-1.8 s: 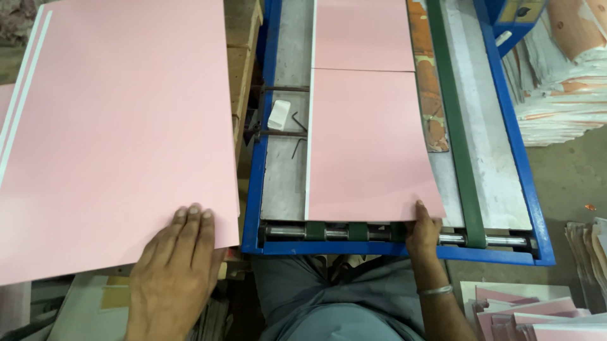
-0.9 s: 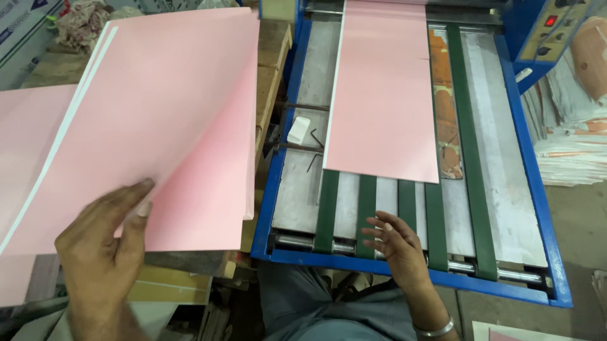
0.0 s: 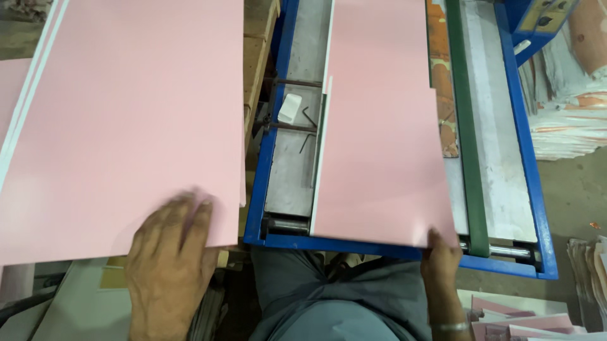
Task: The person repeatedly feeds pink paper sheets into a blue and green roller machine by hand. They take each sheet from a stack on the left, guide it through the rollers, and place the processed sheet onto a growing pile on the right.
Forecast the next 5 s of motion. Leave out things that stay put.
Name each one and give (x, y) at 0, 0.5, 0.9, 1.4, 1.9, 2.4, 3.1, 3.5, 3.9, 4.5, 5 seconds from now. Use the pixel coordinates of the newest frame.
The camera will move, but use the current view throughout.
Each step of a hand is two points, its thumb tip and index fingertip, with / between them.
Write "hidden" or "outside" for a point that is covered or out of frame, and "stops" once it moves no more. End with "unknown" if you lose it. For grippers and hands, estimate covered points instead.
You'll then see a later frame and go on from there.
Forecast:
pink paper sheet: (381, 159) (384, 145) (386, 38) (386, 38) (386, 38) (386, 38) (386, 38) (386, 38) (386, 38) hidden hidden
pink paper sheet: (133, 118) (138, 125) (136, 129) (236, 144) (385, 149) (392, 177) (384, 125) (384, 30) stops
pink paper sheet: hidden hidden hidden (83, 109) (132, 107) (143, 115) (141, 111) (136, 115) (230, 136) (386, 146) (380, 162)
pink paper sheet: hidden hidden hidden hidden hidden hidden hidden hidden (77, 120) (133, 114) (138, 119)
left hand: (212, 241)/(201, 200) (212, 234)/(198, 208) (203, 256)/(194, 213) (341, 282)/(328, 229) (219, 214)/(205, 190) (203, 218)/(198, 205) (203, 232)/(202, 209) (181, 239)/(183, 211) (327, 259)/(331, 230) (211, 233)/(205, 197) (214, 247)/(204, 207)
right hand: (436, 227)/(440, 218) (431, 211)/(438, 210) (419, 209)/(415, 203) (351, 230)/(337, 211) (443, 215)/(447, 203) (443, 268)/(446, 255) (428, 192)/(425, 185) (424, 214)/(415, 207) (356, 236)/(334, 215) (446, 210)/(452, 201) (434, 236)/(441, 226)

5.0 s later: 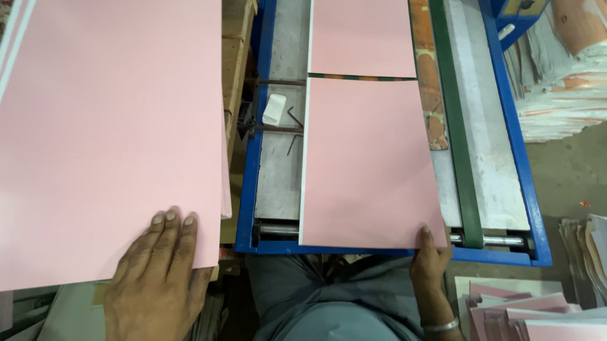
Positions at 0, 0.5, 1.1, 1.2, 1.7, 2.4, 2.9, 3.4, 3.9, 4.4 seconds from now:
pink paper sheet: (367, 159) (370, 124) (361, 26) (361, 26) (361, 26) (361, 26) (361, 26) (361, 26) hidden hidden
pink paper sheet: (109, 133) (118, 137) (214, 159) (226, 155) (370, 152) (372, 155) (376, 112) stops
pink paper sheet: hidden hidden (56, 147) (56, 147) (113, 135) (116, 136) (116, 140) (219, 158) (376, 142) (368, 178)
pink paper sheet: hidden hidden hidden hidden hidden hidden hidden (50, 125) (105, 120) (112, 130)
left hand: (202, 258)/(188, 218) (199, 273)/(191, 226) (332, 280)/(314, 227) (329, 282)/(309, 233) (199, 253)/(199, 216) (217, 247)/(191, 223) (183, 267)/(181, 222) (343, 291)/(324, 237) (206, 229)/(195, 203) (193, 239)/(181, 214)
right hand: (425, 228)/(431, 218) (414, 200)/(404, 197) (339, 240)/(324, 216) (351, 222)/(342, 204) (435, 212)/(440, 203) (421, 214)/(425, 209) (400, 210)/(392, 206) (345, 243)/(330, 223) (441, 207)/(445, 197) (430, 253)/(436, 239)

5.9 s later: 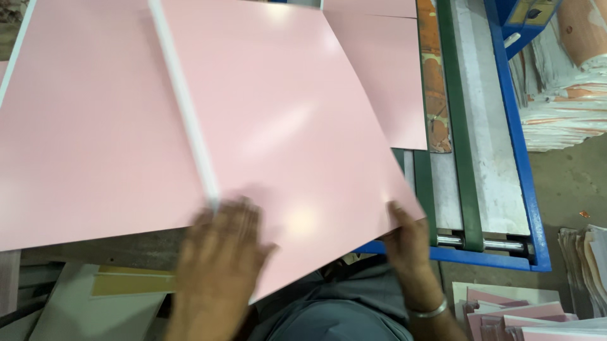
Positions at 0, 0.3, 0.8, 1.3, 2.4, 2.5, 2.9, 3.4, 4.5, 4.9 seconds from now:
pink paper sheet: (285, 137) (377, 137) (369, 177) (367, 142) (383, 76) (383, 76) (383, 76) (383, 76) hidden hidden
pink paper sheet: (95, 114) (111, 115) (123, 118) (121, 124) (288, 137) (332, 134) (373, 160) (368, 155) (361, 28) (361, 28)
pink paper sheet: hidden hidden hidden hidden (80, 120) (80, 120) (92, 128) (120, 125) (228, 137) (371, 134)
pink paper sheet: hidden hidden hidden hidden hidden hidden hidden hidden (60, 120) (111, 116)
left hand: (272, 248)/(255, 209) (209, 222)/(205, 196) (200, 223)/(196, 204) (211, 227)/(201, 206) (271, 236)/(249, 196) (236, 210)/(218, 173) (202, 210)/(206, 190) (205, 214)/(208, 207) (335, 269)/(321, 222) (204, 217)/(195, 181)
right hand: (395, 204)/(389, 194) (433, 205)/(437, 200) (426, 256)/(424, 250) (413, 207)/(409, 204) (405, 204)/(400, 192) (423, 202)/(423, 188) (441, 231)/(448, 217) (430, 228)/(435, 215) (351, 218)/(340, 202) (426, 202)/(436, 203)

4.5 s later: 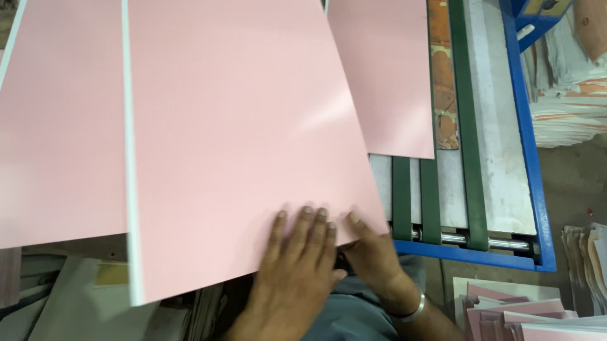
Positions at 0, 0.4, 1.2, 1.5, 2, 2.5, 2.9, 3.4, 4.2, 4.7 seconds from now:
pink paper sheet: (242, 137) (380, 132) (376, 155) (379, 131) (381, 15) stops
pink paper sheet: (66, 114) (117, 110) (122, 113) (123, 111) (114, 108) (290, 112) (388, 148) (376, 170) (393, 31) (393, 31)
pink paper sheet: hidden hidden hidden hidden hidden (103, 100) (118, 109) (125, 112) (123, 114) (256, 149)
left hand: (342, 269)/(328, 221) (210, 214)/(202, 177) (219, 224)/(207, 189) (219, 242)/(213, 196) (138, 229)/(143, 181) (302, 267)/(284, 213) (207, 235)/(203, 189) (213, 219)/(197, 192) (185, 241)/(190, 196) (320, 273)/(301, 220)
right hand: (357, 217)/(346, 200) (433, 202)/(442, 203) (426, 228)/(427, 221) (422, 198)/(423, 192) (396, 214)/(385, 204) (391, 202)/(386, 190) (441, 212)/(448, 206) (425, 249)/(425, 242) (398, 217)/(388, 209) (371, 215)/(362, 198)

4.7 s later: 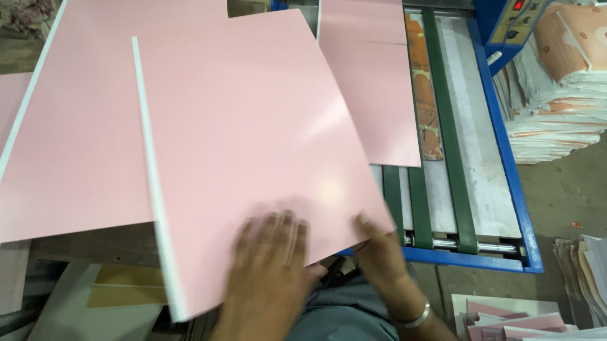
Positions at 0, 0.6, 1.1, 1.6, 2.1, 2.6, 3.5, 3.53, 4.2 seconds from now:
pink paper sheet: (256, 156) (376, 174) (378, 168) (387, 129) (355, 40) stops
pink paper sheet: (90, 114) (140, 115) (148, 120) (157, 120) (156, 116) (247, 135) (354, 142) (355, 138) (355, 38)
pink paper sheet: hidden hidden hidden hidden hidden (79, 130) (138, 125) (138, 124) (143, 122)
left hand: (318, 271)/(298, 222) (216, 207)/(215, 190) (211, 206)/(216, 192) (213, 204)/(214, 193) (206, 224)/(205, 181) (339, 252)/(332, 206) (202, 204)/(205, 194) (203, 205)/(204, 194) (205, 234)/(205, 205)
right hand: (364, 219)/(356, 204) (434, 244)/(435, 236) (426, 235)/(423, 236) (419, 202)/(412, 200) (395, 214)/(385, 206) (359, 209)/(348, 196) (423, 240)/(427, 230) (422, 234)/(425, 224) (396, 203)/(389, 198)

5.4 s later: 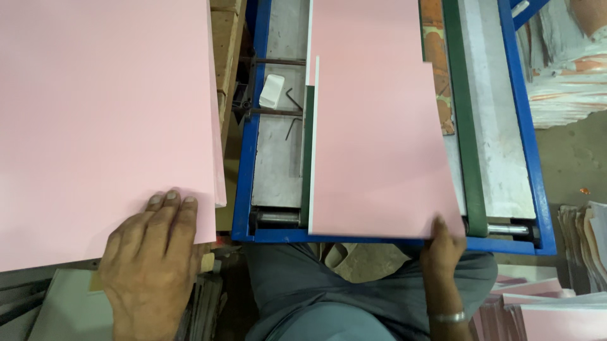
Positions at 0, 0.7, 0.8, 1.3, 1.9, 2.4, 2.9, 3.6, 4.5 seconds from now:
pink paper sheet: (379, 147) (370, 127) (371, 118) (349, 27) (349, 27) (349, 27) (349, 27) (349, 27) hidden
pink paper sheet: (104, 121) (102, 128) (104, 126) (110, 138) (333, 120) (374, 171) (367, 133) (349, 94) (349, 94)
pink paper sheet: hidden hidden hidden hidden (99, 125) (112, 134) (108, 136) (147, 144) (374, 149)
pink paper sheet: hidden hidden hidden hidden hidden hidden hidden outside (81, 146)
left hand: (197, 228)/(190, 201) (193, 235)/(182, 206) (193, 249)/(183, 208) (196, 241)/(198, 202) (195, 228)/(179, 192) (190, 218)/(174, 204) (189, 235)/(186, 207) (254, 235)/(255, 194) (185, 217)/(183, 197)
right hand: (440, 217)/(441, 211) (421, 192)/(423, 188) (418, 186)/(413, 183) (365, 216)/(350, 202) (422, 185)/(423, 178) (438, 251)/(439, 244) (424, 201)/(429, 196) (366, 231)/(346, 206) (435, 216)/(438, 208)

